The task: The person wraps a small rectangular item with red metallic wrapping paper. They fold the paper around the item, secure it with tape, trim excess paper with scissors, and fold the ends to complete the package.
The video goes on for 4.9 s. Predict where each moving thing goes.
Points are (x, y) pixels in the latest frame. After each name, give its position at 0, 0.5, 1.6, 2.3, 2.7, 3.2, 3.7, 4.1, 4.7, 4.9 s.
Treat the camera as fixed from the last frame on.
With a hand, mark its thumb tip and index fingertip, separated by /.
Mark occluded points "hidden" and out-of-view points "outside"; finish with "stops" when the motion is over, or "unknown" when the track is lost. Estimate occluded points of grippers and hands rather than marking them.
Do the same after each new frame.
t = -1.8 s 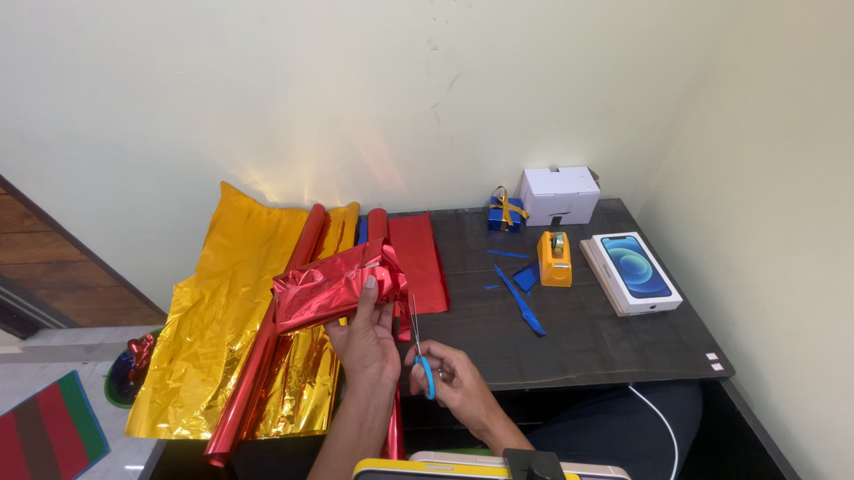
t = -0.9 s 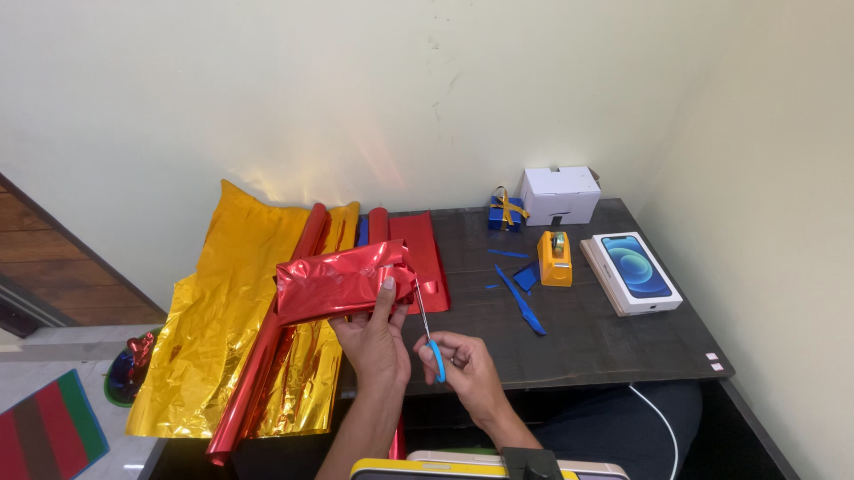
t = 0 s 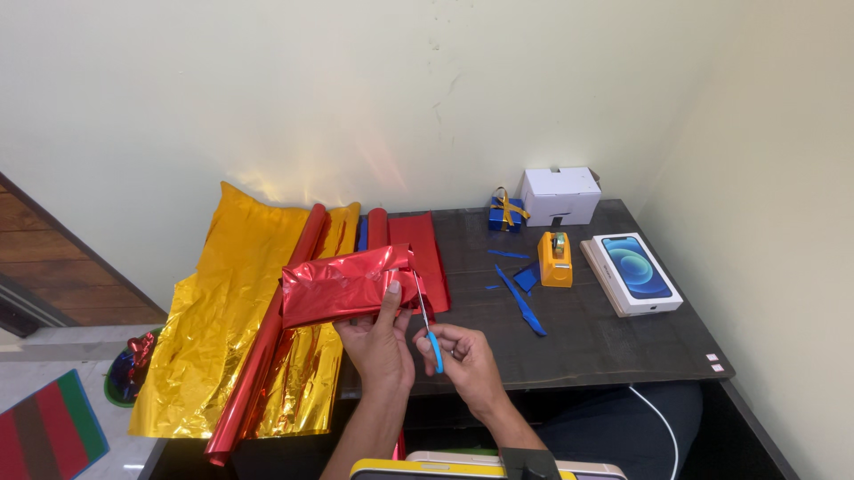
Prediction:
box wrapped in red metallic paper: (347, 284) (355, 287) (370, 289) (375, 293) (355, 288) (357, 289) (361, 293) (362, 293) (370, 293) (374, 292)
blue-handled scissors: (430, 331) (433, 331) (443, 319) (446, 318) (447, 331) (450, 324) (449, 322) (449, 322) (453, 321) (456, 323)
left hand: (397, 291)/(348, 281) (402, 294)/(357, 284) (416, 298)/(367, 284) (419, 303)/(370, 288) (400, 297)/(352, 284) (410, 306)/(368, 275) (413, 308)/(382, 279) (414, 308)/(383, 280) (419, 313)/(384, 281) (422, 315)/(388, 281)
right hand: (421, 343)/(413, 343) (421, 345)/(418, 341) (431, 333)/(427, 329) (435, 330)/(434, 324) (439, 343)/(432, 340) (448, 331)/(431, 336) (443, 331)/(431, 333) (443, 330)/(433, 332) stops

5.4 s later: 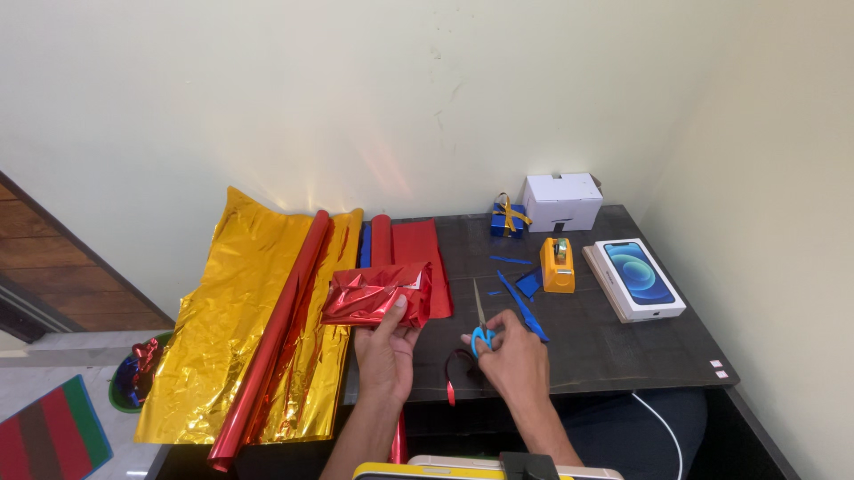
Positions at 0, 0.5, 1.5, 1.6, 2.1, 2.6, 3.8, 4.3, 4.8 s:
box wrapped in red metallic paper: (378, 295) (389, 293) (407, 295) (410, 293) (402, 287) (424, 290) (421, 320) stops
left hand: (399, 304)/(385, 286) (401, 301)/(395, 286) (426, 308)/(425, 297) (424, 308)/(427, 298) (428, 302)/(453, 299) (446, 318)/(454, 346) (406, 295)/(395, 283) (413, 298)/(399, 282) (419, 293)/(400, 290)
right hand: (473, 340)/(491, 329) (491, 339)/(501, 337) (439, 331)/(452, 291) (436, 325)/(453, 288) (452, 283)/(461, 266) (458, 265)/(463, 260) (435, 300)/(439, 279) (432, 303)/(439, 291) (445, 297)/(445, 291)

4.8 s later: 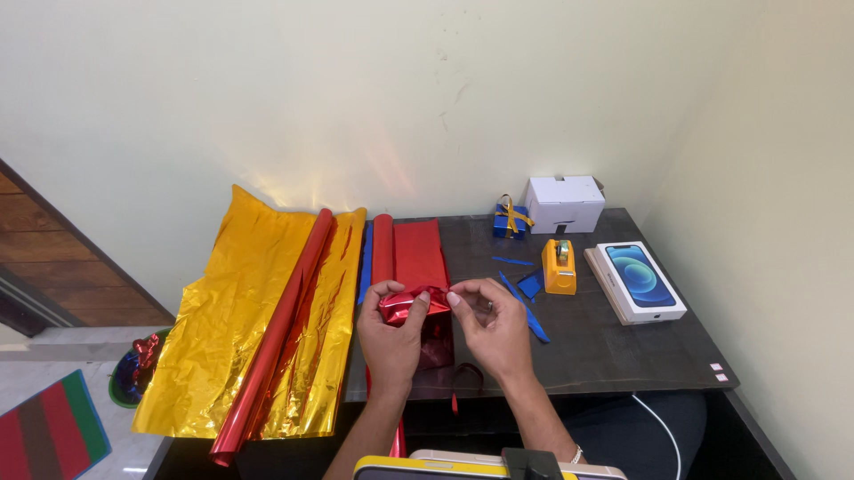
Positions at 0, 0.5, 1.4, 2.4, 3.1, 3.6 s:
right hand: (451, 297)/(451, 291) (450, 299)/(457, 297) (446, 300)/(451, 296) (452, 320)/(437, 301) (526, 277)/(522, 272) (563, 263)/(573, 270)

